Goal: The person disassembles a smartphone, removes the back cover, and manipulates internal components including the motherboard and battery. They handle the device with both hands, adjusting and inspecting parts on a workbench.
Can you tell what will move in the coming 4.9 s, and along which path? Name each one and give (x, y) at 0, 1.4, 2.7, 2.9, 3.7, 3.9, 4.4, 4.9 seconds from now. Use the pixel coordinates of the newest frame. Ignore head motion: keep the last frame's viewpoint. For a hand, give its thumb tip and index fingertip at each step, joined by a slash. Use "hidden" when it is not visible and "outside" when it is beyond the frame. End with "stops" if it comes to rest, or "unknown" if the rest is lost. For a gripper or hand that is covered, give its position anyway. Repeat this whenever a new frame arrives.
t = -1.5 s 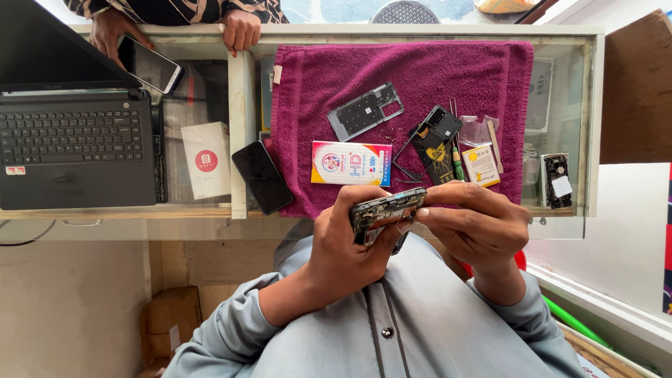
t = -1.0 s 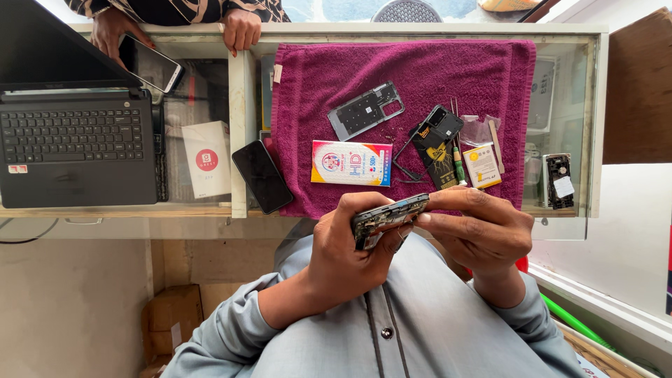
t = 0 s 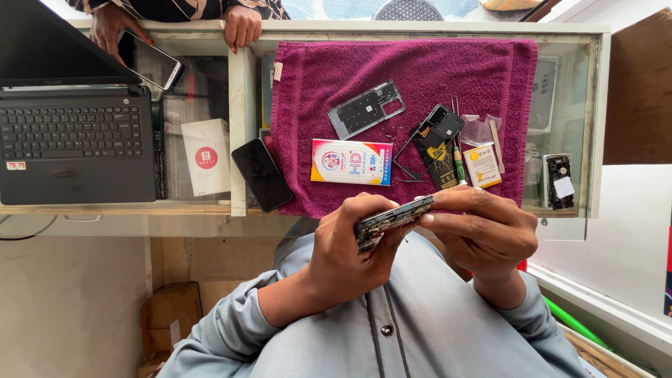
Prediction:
opened smartphone with exposed circuit board: (393, 218) (390, 218) (395, 225) (397, 226) (390, 222) (388, 222) (381, 219) (377, 218)
left hand: (410, 225)/(386, 204) (410, 226)/(384, 200) (411, 228)/(391, 211) (414, 228)/(396, 211) (411, 229)/(385, 209) (408, 227)/(384, 207) (403, 226)/(374, 200) (399, 223)/(370, 199)

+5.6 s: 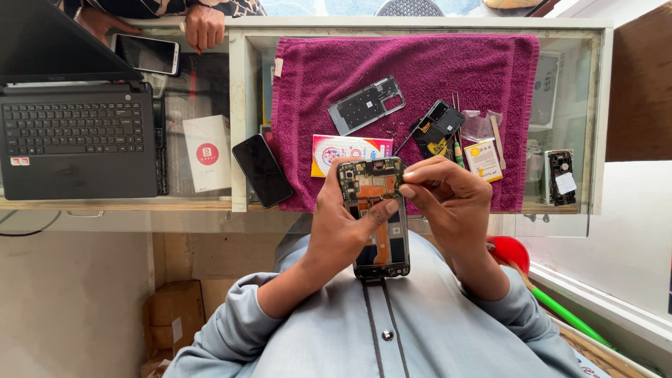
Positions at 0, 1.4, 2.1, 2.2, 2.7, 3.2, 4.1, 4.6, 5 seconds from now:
opened smartphone with exposed circuit board: (376, 217) (392, 214) (388, 211) (388, 210) (383, 209) (387, 207) (394, 205) stops
left hand: (398, 203)/(373, 170) (407, 198)/(381, 165) (401, 194)/(376, 164) (402, 195)/(377, 166) (393, 191)/(367, 164) (394, 190)/(372, 164) (385, 183)/(380, 165) (392, 195)/(387, 172) (381, 197)/(385, 176)
right hand: (403, 187)/(409, 175) (410, 178)/(420, 165) (406, 175)/(415, 170) (407, 172)/(416, 168) (407, 172)/(412, 172) (417, 167)/(418, 158) (400, 182)/(404, 134) (408, 184)/(409, 133) (410, 189)/(415, 137)

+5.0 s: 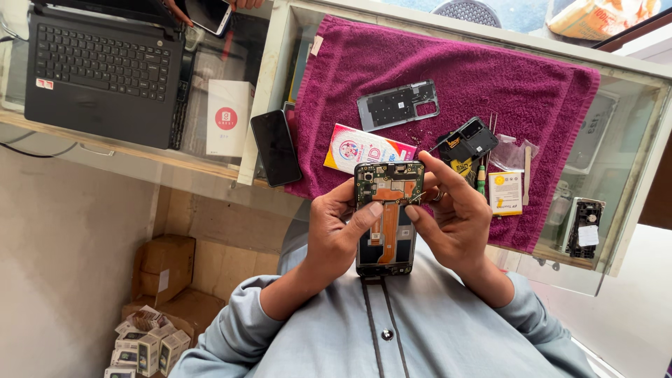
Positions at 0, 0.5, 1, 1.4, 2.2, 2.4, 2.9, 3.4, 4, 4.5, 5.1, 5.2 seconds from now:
opened smartphone with exposed circuit board: (386, 218) (386, 216) (385, 214) (383, 214) (379, 214) (382, 209) (378, 204) (349, 186) (334, 182) (308, 172) (314, 167) (315, 166)
left hand: (376, 205)/(387, 185) (375, 199)/(386, 182) (383, 204)/(389, 188) (383, 199)/(389, 189) (380, 195)/(384, 178) (383, 194)/(386, 179) (378, 196)/(379, 174) (345, 173)/(344, 160) (329, 175)/(330, 149) (299, 161)/(299, 132) (307, 155)/(309, 126) (306, 153)/(307, 122)
right hand: (409, 205)/(427, 153) (405, 211)/(427, 155) (405, 213)/(428, 153) (401, 214)/(426, 154) (404, 205)/(417, 150) (403, 197)/(415, 147) (396, 187)/(401, 144) (379, 198)/(381, 161) (355, 186)/(356, 175) (330, 188)/(331, 167) (336, 177)/(337, 165) (339, 177)/(339, 165)

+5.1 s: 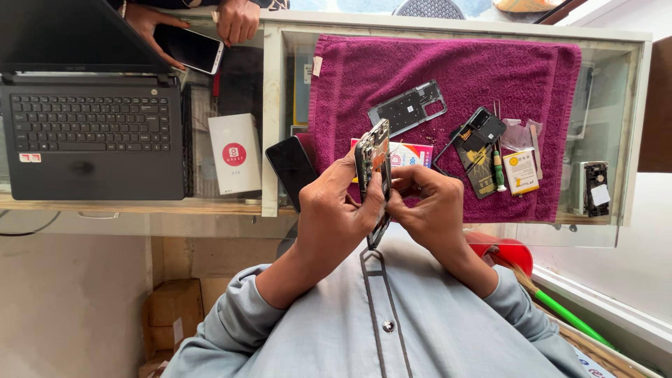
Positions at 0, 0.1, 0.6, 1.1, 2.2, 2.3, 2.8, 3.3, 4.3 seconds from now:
opened smartphone with exposed circuit board: (375, 183) (376, 181) (373, 177) (379, 184) (393, 189) (393, 191) (395, 199) stops
left hand: (377, 174)/(375, 145) (378, 172)/(375, 142) (373, 167)/(367, 139) (384, 174)/(376, 144) (401, 186)/(396, 156) (401, 187)/(396, 159) (400, 193)/(396, 169) (404, 191)/(403, 166) (402, 185)/(402, 166)
right hand: (389, 187)/(388, 175) (391, 187)/(388, 175) (388, 195)/(385, 181) (399, 190)/(398, 189) (405, 177)/(404, 183) (406, 177)/(406, 186) (412, 177)/(409, 178) (413, 176)/(415, 181) (417, 173)/(426, 166)

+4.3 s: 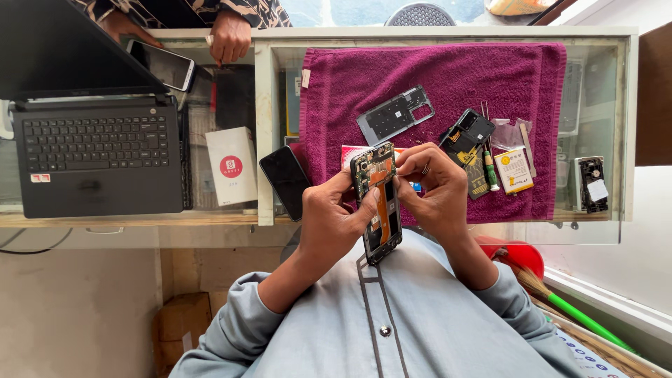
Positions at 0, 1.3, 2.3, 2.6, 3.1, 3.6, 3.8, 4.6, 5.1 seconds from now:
opened smartphone with exposed circuit board: (377, 203) (379, 205) (381, 203) (380, 205) (377, 210) (374, 227) (367, 230) (354, 228) (373, 227)
left hand: (376, 188)/(375, 170) (380, 192)/(376, 179) (379, 191)/(377, 179) (378, 191)/(376, 181) (376, 193)/(377, 179) (363, 204)/(372, 189) (356, 205)/(368, 194) (354, 218)/(365, 203) (374, 210)/(385, 201)
right hand: (394, 176)/(401, 169) (392, 184)/(403, 152) (401, 178)/(425, 131) (399, 178)/(422, 131) (399, 183)/(423, 131) (405, 198)/(425, 132) (400, 208)/(420, 137) (375, 188)/(377, 176) (402, 189)/(398, 177)

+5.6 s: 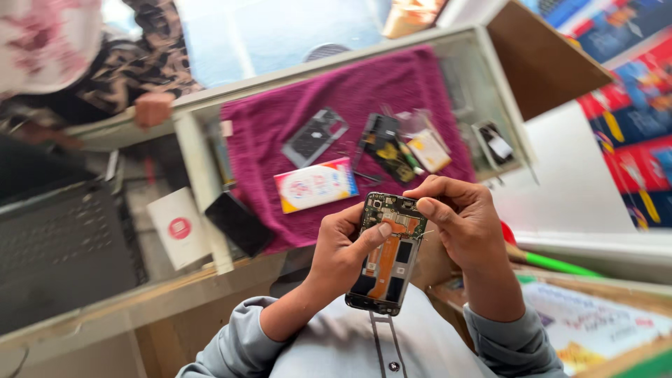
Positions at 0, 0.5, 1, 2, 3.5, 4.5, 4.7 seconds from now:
opened smartphone with exposed circuit board: (385, 253) (544, 313) (598, 374) (530, 320) (366, 255) (374, 238) (371, 239)
left hand: (387, 228)/(398, 219) (554, 286)/(558, 287) (619, 345)/(624, 348) (545, 298)/(536, 295) (357, 225)/(367, 217) (376, 213)/(378, 209) (372, 210)/(374, 208)
right hand: (422, 202)/(413, 195) (613, 291)/(590, 276) outside/(658, 339) (565, 290)/(554, 271) (400, 195)/(390, 176) (390, 204)/(389, 194) (392, 198)/(384, 187)

